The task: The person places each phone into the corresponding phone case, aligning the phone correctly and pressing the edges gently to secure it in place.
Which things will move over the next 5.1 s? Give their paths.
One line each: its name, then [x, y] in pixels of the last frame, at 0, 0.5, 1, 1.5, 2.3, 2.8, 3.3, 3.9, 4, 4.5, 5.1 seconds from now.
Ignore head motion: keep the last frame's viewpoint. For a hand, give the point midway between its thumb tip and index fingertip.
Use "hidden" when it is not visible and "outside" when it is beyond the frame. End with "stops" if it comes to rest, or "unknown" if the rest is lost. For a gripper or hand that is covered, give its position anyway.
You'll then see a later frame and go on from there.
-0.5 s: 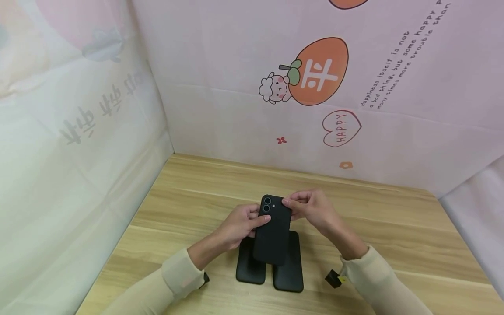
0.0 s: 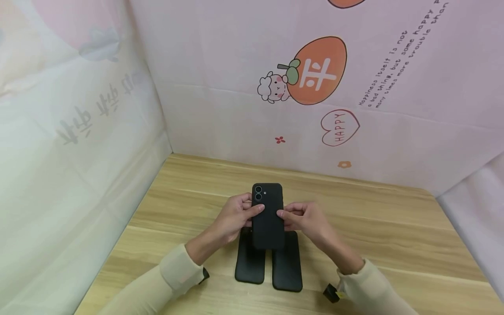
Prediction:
smartphone in black case: [268, 216] [268, 215] [274, 234] [273, 218] [270, 211] [271, 211] [268, 209] [265, 208] stops
left hand: [269, 204] [269, 200] [275, 215] [268, 204] [261, 199] [262, 199] [259, 198] [255, 197] stops
right hand: [282, 215] [282, 223] [292, 239] [293, 211] [298, 203] [298, 203] [296, 209] [288, 223] stops

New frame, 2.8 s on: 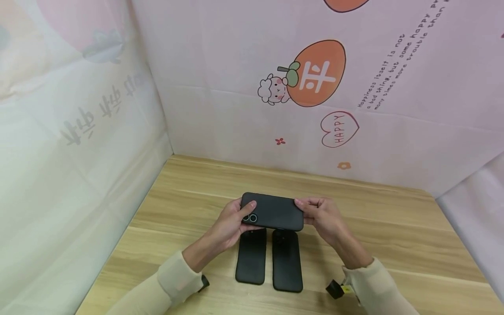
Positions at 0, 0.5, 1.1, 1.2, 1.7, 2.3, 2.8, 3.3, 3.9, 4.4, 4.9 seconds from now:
smartphone in black case: [272, 212] [268, 210] [266, 209] [266, 209] [265, 210] [264, 210] [262, 226] [256, 236] [233, 237] [218, 241] [215, 243]
left hand: [263, 200] [260, 199] [256, 197] [256, 197] [256, 198] [255, 198] [261, 210] [253, 218] [230, 228] [217, 233] [214, 233]
right hand: [298, 203] [296, 210] [288, 223] [287, 224] [289, 226] [290, 225] [280, 226] [268, 230] [248, 236] [235, 236] [234, 235]

